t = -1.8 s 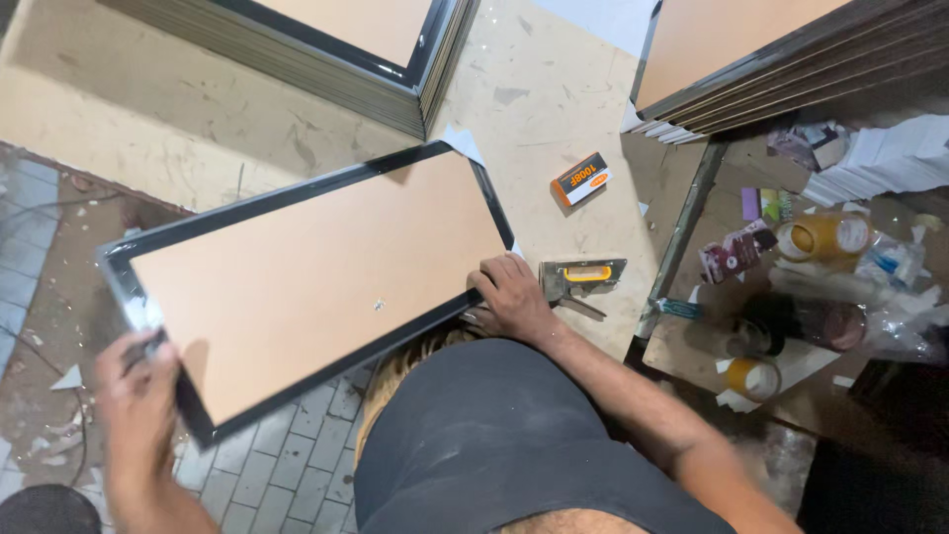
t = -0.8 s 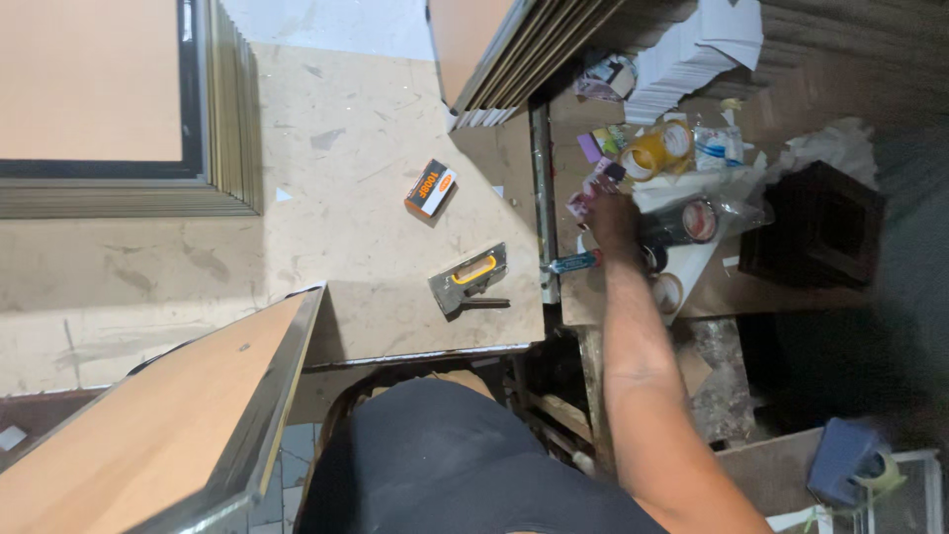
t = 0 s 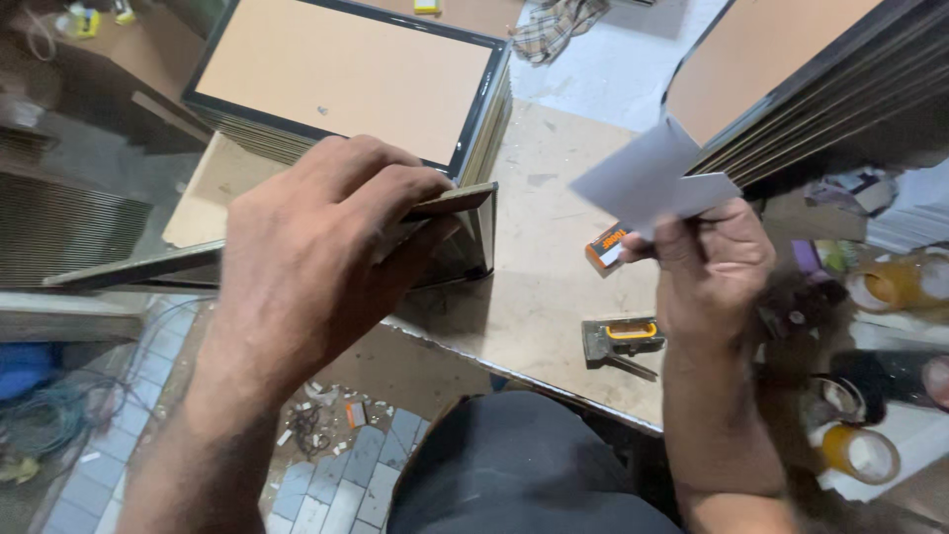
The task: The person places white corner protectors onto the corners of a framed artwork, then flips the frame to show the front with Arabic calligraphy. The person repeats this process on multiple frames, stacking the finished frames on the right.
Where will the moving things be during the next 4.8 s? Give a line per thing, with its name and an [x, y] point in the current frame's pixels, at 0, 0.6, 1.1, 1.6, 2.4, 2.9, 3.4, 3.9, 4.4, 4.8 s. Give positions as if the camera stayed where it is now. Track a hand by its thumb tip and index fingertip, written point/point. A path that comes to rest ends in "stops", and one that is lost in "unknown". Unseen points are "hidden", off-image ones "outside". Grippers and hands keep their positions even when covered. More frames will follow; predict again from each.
black and gold calligraphy frame: [423, 245] [429, 238] [410, 279] [411, 354] [389, 319] [387, 325] [390, 325] [392, 321] [458, 290] [422, 263]
metal staple gun with yellow grip: [623, 340] [623, 340] [623, 340] [623, 340] [623, 340] [569, 350] [569, 353] [632, 314] stops
white corner protector: hidden hidden hidden [356, 267] [279, 301] [279, 296] [278, 291] [278, 285] [285, 264] [292, 240]
white corner protector: [649, 181] [455, 164] [468, 240] [511, 411] [533, 344] [533, 344] [534, 345] [538, 337] [569, 298] hidden
left hand: [437, 237]/[429, 183] [444, 203]/[418, 145] [461, 284]/[438, 235] [378, 479]/[414, 397] [544, 358]/[534, 325] [546, 363]/[535, 334] [546, 360]/[537, 331] [384, 367]/[333, 355] [428, 276]/[408, 269] [535, 306]/[516, 284]
right hand: [669, 228]/[674, 217] [497, 207]/[515, 179] [468, 274]/[494, 225] [529, 404]/[519, 385] [558, 357]/[540, 338] [582, 365]/[572, 339] [556, 369]/[565, 346] [538, 374]/[529, 340] [753, 289]/[791, 281] [797, 288]/[799, 296]

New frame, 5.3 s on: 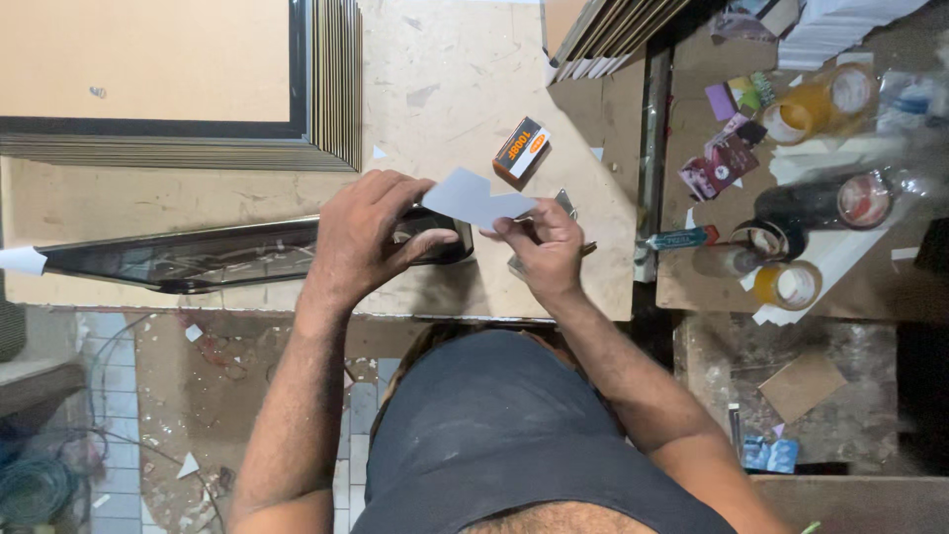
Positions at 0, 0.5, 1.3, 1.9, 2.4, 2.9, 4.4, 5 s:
black and gold calligraphy frame: [245, 255] [248, 255] [240, 268] [296, 285] [327, 274] [329, 278] [305, 271] [205, 97]
metal staple gun with yellow grip: [560, 220] [560, 220] [560, 220] [560, 220] [560, 220] [559, 249] [587, 248] [592, 245]
white corner protector: [21, 260] [31, 261] outside [84, 405] [250, 405] [261, 403] [124, 459] [6, 298]
white corner protector: hidden hidden hidden [160, 292] [177, 302] [185, 300] hidden hidden
white corner protector: hidden hidden hidden [427, 194] [411, 149] [416, 148] hidden [580, 134]
white corner protector: [474, 200] [459, 197] [441, 226] [457, 271] [477, 259] [491, 256] [418, 123] [451, 385]
left hand: [448, 235]/[431, 190] [441, 214]/[437, 192] [400, 251]/[394, 209] [257, 338]/[267, 322] [435, 324]/[429, 263] [494, 275]/[494, 246] [264, 329]/[256, 275] [104, 194]/[91, 176]
right hand: [501, 221]/[509, 208] [480, 219]/[495, 205] [444, 234]/[456, 221] [472, 270]/[469, 259] [491, 272]/[480, 260] [560, 283]/[552, 239] [519, 255]/[535, 231] [533, 278]/[503, 250]

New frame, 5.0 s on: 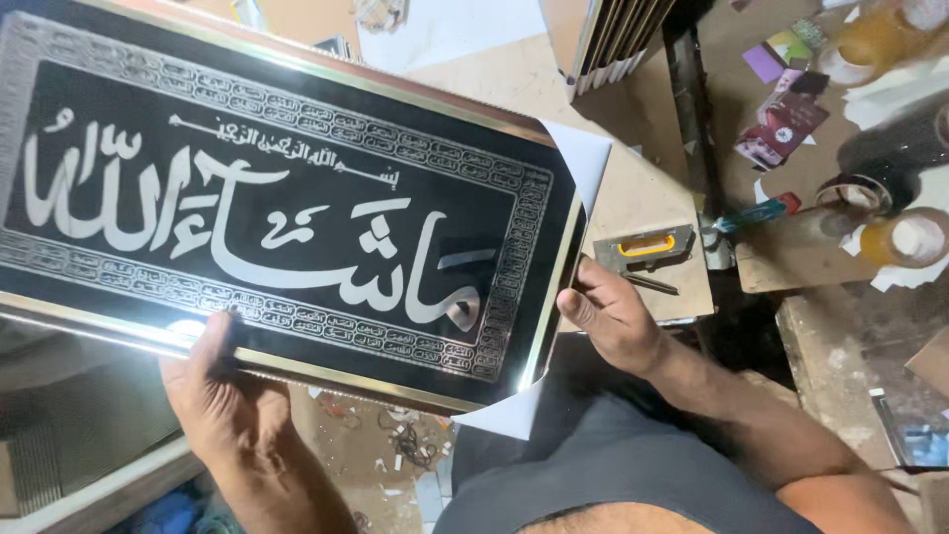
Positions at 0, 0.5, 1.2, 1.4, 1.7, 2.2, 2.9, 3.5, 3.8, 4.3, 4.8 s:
black and gold calligraphy frame: [267, 215] [310, 226] [263, 192] [259, 202] [282, 204] [361, 228] [364, 211] [387, 200] [321, 150] [425, 72] outside
white corner protector: [165, 392] [40, 242] [29, 262] [26, 268] [22, 276] [160, 275] [136, 226] [166, 176] [25, 159] outside hidden
white corner protector: hidden outside hidden hidden hidden [190, 64] [175, 6] outside outside outside outside
white corner protector: [581, 156] [565, 155] [591, 146] [585, 151] [562, 145] [555, 160] [607, 169] [619, 182] [601, 145] hidden hidden
white corner protector: [507, 414] [493, 416] [538, 335] [540, 340] [534, 342] [536, 366] [533, 384] [519, 382] [511, 342] hidden hidden
left hand: [213, 304]/[203, 293] [229, 304]/[226, 290] [265, 312]/[258, 282] [266, 318]/[253, 287] [275, 319]/[265, 287] [312, 313]/[319, 283] [310, 285]/[321, 256] [317, 253]/[316, 224] [280, 240]/[264, 207] [353, 187]/[339, 184] [449, 286]/[403, 250]
right hand: [572, 298]/[542, 275] [560, 298]/[530, 273] [566, 148]/[553, 136] [561, 164]/[547, 145] [556, 183]/[541, 158] [577, 186]/[558, 187] [569, 63]/[534, 89] [525, 99]/[509, 114] [558, 62]/[531, 71] outside outside

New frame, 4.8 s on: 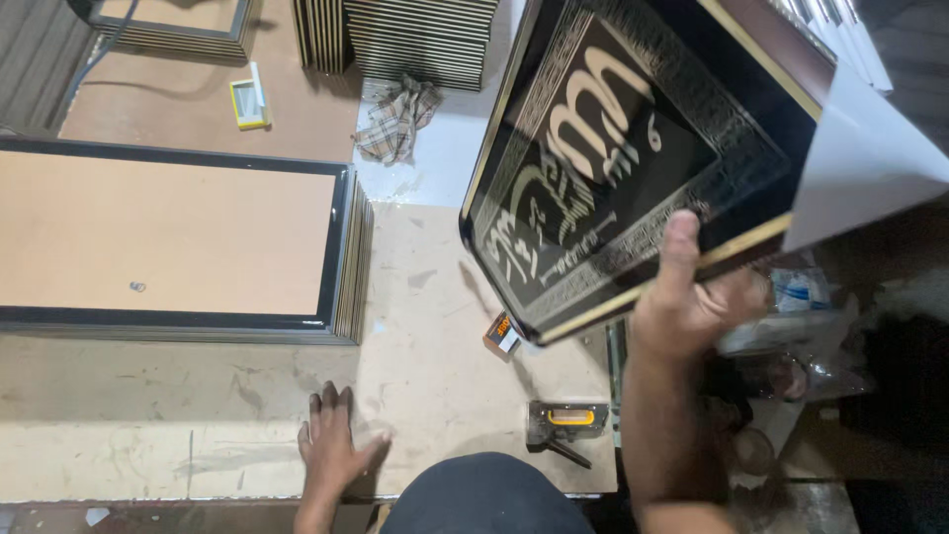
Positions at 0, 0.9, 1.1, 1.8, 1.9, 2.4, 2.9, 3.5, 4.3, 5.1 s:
black and gold calligraphy frame: [638, 163] [555, 198] stops
black and gold calligraphy frame: [160, 237] [160, 237] [160, 237] [327, 306] [322, 322] [39, 360] outside outside outside outside
white corner protector: [863, 163] [724, 94] [724, 94] hidden hidden hidden hidden hidden hidden hidden
white corner protector: hidden hidden hidden hidden hidden hidden [641, 334] [476, 412] [352, 509] outside
left hand: [390, 433]/[348, 382] [394, 449]/[354, 387] [347, 411]/[333, 396] [302, 346]/[340, 326] [310, 350]/[336, 334] [26, 460]/outside outside outside outside outside
right hand: [691, 218]/[682, 214] [592, 196]/[641, 188] [549, 273]/[543, 233] [620, 370]/[632, 358] [669, 353]/[680, 351] [671, 361]/[671, 364] [649, 365]/[646, 351] [523, 458]/[520, 440] [385, 492]/[450, 443] outside

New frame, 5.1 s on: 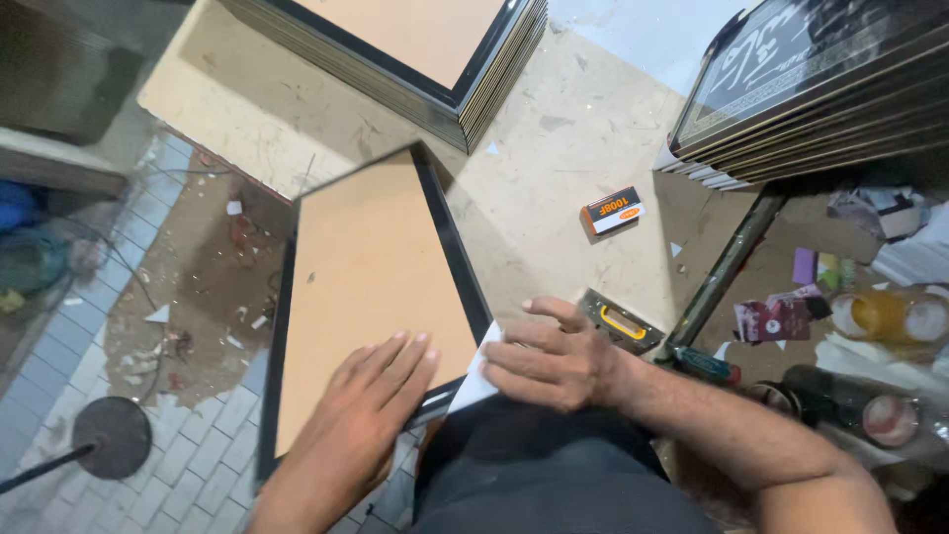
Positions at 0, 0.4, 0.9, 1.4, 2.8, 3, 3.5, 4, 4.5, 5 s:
black and gold calligraphy frame: [371, 304] [377, 240] [367, 236] [368, 240] [405, 235] [390, 223] [364, 181] [367, 179] [370, 177] [351, 194]
metal staple gun with yellow grip: [620, 323] [620, 323] [594, 324] [548, 316] [610, 307] stops
white corner protector: [476, 378] [509, 299] [514, 297] [515, 295] [558, 272] [566, 275] hidden hidden hidden hidden
white corner protector: hidden hidden hidden hidden hidden hidden [712, 255] [564, 234] [572, 236] [544, 263]
left hand: [385, 426]/[420, 358] [482, 331]/[496, 295] [518, 319]/[513, 285] [517, 315]/[517, 287] [458, 235]/[443, 235] [523, 298]/[529, 265] [540, 257]/[554, 238] [547, 240]/[561, 200] [551, 236]/[560, 214] [530, 276]/[553, 231]
right hand: [503, 369]/[493, 367] [527, 313]/[510, 302] [575, 351]/[596, 319] [534, 326]/[561, 325] [774, 319]/[789, 328] [787, 322]/[789, 327] [725, 286]/[725, 284] [562, 258]/[573, 252] [568, 251]/[610, 260] [528, 272]/[550, 261]

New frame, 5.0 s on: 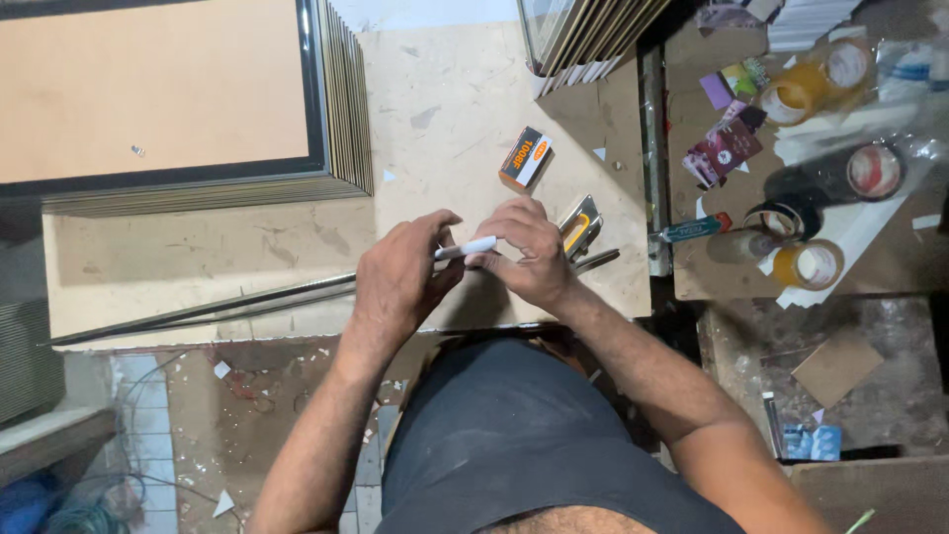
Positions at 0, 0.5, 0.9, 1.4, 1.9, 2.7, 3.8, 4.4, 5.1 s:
black and gold calligraphy frame: [274, 300] [315, 329] [337, 308] [332, 309] [328, 309] [323, 324] [304, 363] [349, 357] [307, 274]
metal staple gun with yellow grip: [578, 233] [578, 233] [578, 233] [588, 257] [535, 289] [532, 282] [584, 251] stops
white corner protector: hidden [440, 202] [419, 170] [417, 169] [416, 171] [405, 175] [397, 182] [461, 256] hidden
white corner protector: [473, 246] [483, 299] [493, 272] [496, 270] [494, 273] [485, 276] [483, 259] hidden hidden
left hand: [467, 266]/[457, 215] [359, 360]/[375, 321] [461, 336]/[456, 271] [498, 289]/[495, 263] [496, 287]/[494, 263] [488, 291]/[487, 265] [214, 472]/[201, 466] [255, 350]/[226, 349] [313, 242]/[264, 189]
right hand: [467, 263]/[478, 240] [506, 300]/[487, 292] [508, 287]/[491, 275] [570, 292]/[567, 250] [517, 299]/[541, 294] [502, 298]/[519, 290] [470, 321]/[454, 296] [641, 158]/[661, 138] [699, 123]/[700, 119]

